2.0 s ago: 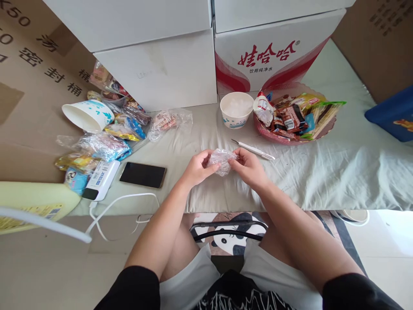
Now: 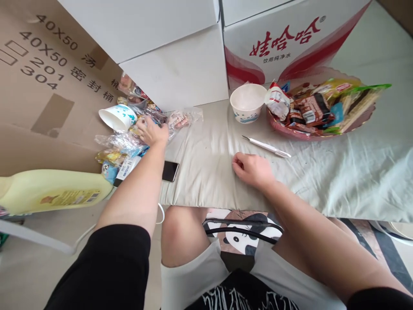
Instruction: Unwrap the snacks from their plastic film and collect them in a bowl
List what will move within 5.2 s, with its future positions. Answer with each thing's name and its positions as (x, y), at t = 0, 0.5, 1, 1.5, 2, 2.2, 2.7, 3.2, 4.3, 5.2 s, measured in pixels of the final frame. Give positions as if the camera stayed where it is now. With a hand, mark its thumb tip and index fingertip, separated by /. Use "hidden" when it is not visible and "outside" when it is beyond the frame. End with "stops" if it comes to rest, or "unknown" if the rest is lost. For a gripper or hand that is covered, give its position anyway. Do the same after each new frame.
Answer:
bunch of yellow snack bars: (136, 131) (135, 131) (160, 133) (146, 109) (188, 126) (213, 136) (210, 152) (198, 152) (208, 156) (226, 164)
clear plastic film: (136, 129) (135, 131) (161, 132) (148, 110) (188, 125) (212, 133) (211, 152) (200, 150) (217, 158) (232, 161)
left hand: (165, 126)/(154, 118) (164, 119)/(155, 125) (159, 125)/(159, 129) (138, 101)/(133, 100) unknown
right hand: (237, 164)/(235, 167) (235, 165)/(235, 168) (236, 167)/(234, 170) (235, 167)/(234, 170) (235, 165)/(233, 166) (236, 160)/(234, 152) (224, 169)/(221, 152) (229, 174)/(224, 152) (227, 169)/(223, 169) (235, 164)/(233, 163)

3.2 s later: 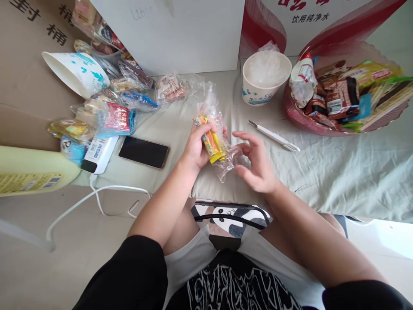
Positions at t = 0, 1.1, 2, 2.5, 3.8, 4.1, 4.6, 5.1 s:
bunch of yellow snack bars: (211, 140) (219, 145) (236, 157) (236, 154) (240, 133) (230, 127) (220, 123) (222, 122)
clear plastic film: (215, 138) (232, 149) (246, 154) (247, 151) (241, 135) (235, 127) (223, 124) (226, 126)
white craft knife: (275, 136) (275, 136) (275, 136) (275, 136) (275, 136) (268, 133) (267, 132) (247, 140)
left hand: (214, 120)/(214, 120) (230, 132)/(216, 116) (238, 139)/(238, 138) (246, 166)/(243, 141) (242, 147)/(236, 142) (233, 132)/(222, 135) (221, 128)/(205, 113) (226, 132)/(214, 110)
right hand: (234, 167)/(231, 140) (233, 161)/(227, 161) (243, 155)/(240, 154) (246, 149)/(245, 146) (245, 148)/(238, 140) (270, 135)/(265, 133) (268, 140)/(265, 138) (249, 147)/(242, 148)

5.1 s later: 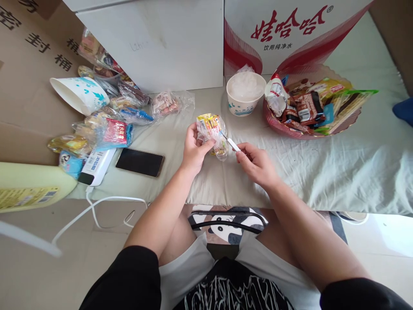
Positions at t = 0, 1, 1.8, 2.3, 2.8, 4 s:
bunch of yellow snack bars: (211, 132) (199, 126) (193, 126) (223, 145) stops
clear plastic film: (213, 135) (200, 129) (193, 128) (224, 145) (220, 138) (222, 148)
white craft knife: (234, 146) (228, 151) (231, 148) (255, 140) stops
left hand: (215, 141)/(204, 122) (203, 133)/(188, 120) (195, 129)/(177, 116) (220, 144)/(209, 135) (186, 125)/(184, 126) (200, 139)/(197, 145)
right hand: (235, 152)/(231, 154) (232, 157)/(235, 170) (235, 152)/(234, 159) (236, 152)/(233, 140) (269, 141)/(259, 133) (232, 175)/(228, 175)

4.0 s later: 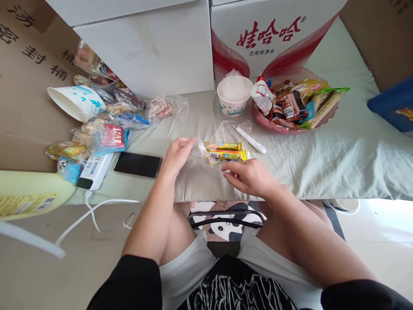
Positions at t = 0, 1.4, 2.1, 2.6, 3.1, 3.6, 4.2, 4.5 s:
bunch of yellow snack bars: (225, 152) (249, 145) (278, 89) (288, 93) stops
clear plastic film: (216, 146) (206, 163) (197, 165) (192, 166) (192, 167) (211, 165) (212, 146) (207, 145)
left hand: (195, 140)/(193, 145) (185, 141)/(179, 149) (185, 136)/(180, 146) (194, 140)/(186, 148) (199, 137)/(195, 148) (196, 130)/(196, 138) (193, 137)/(193, 136) (177, 130)/(175, 136)
right hand: (226, 170)/(223, 171) (236, 145)/(240, 142) (276, 97)/(293, 73) (308, 106)/(310, 90) (252, 124)/(251, 112) (222, 147)/(219, 146) (237, 142)/(241, 144) (245, 137)/(245, 136)

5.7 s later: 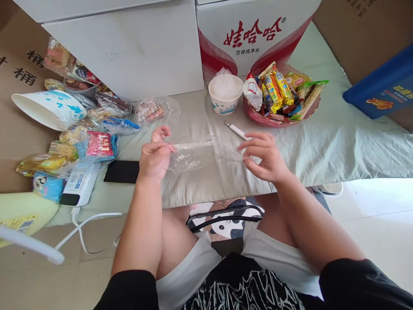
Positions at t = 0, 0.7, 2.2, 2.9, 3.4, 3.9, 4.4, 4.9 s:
clear plastic film: (203, 155) (225, 188) (217, 158) (217, 157) (213, 142) (220, 149) (217, 138) (208, 143)
left hand: (174, 143)/(172, 151) (207, 151)/(197, 159) (206, 142)/(198, 148) (207, 145)/(205, 138) (207, 139)/(205, 137) (200, 140)/(200, 146) (196, 137)/(188, 130) (209, 137)/(209, 140)
right hand: (244, 155)/(246, 160) (232, 140)/(220, 143) (226, 142)/(228, 135) (224, 145)/(227, 130) (224, 144)/(225, 137) (238, 136)/(235, 141) (229, 144)/(233, 137) (222, 144)/(225, 146)

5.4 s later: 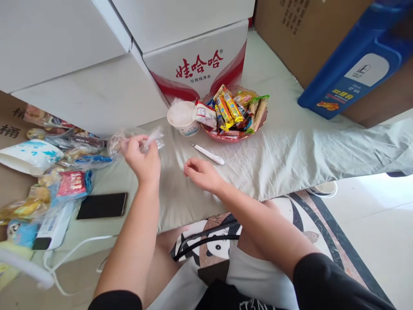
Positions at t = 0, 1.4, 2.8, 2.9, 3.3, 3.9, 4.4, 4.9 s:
clear plastic film: (153, 139) hidden (183, 116) stops
pink snack pack in clear film: (119, 143) hidden (124, 148) (128, 151) (173, 172) (165, 169) (166, 169) (173, 172)
left hand: (152, 144)/(148, 144) (187, 103)/(183, 104) (143, 162)/(133, 148) (146, 165)/(138, 149) (178, 185)/(174, 163) (155, 165)/(176, 160) (170, 168)/(177, 165) (183, 173)/(185, 165)
right hand: (186, 172)/(185, 174) (192, 167)/(187, 170) (190, 182)/(185, 185) (190, 182)/(185, 185) (198, 172)/(192, 167) (185, 175)/(186, 159) (187, 182)/(175, 167) (178, 188)/(178, 186)

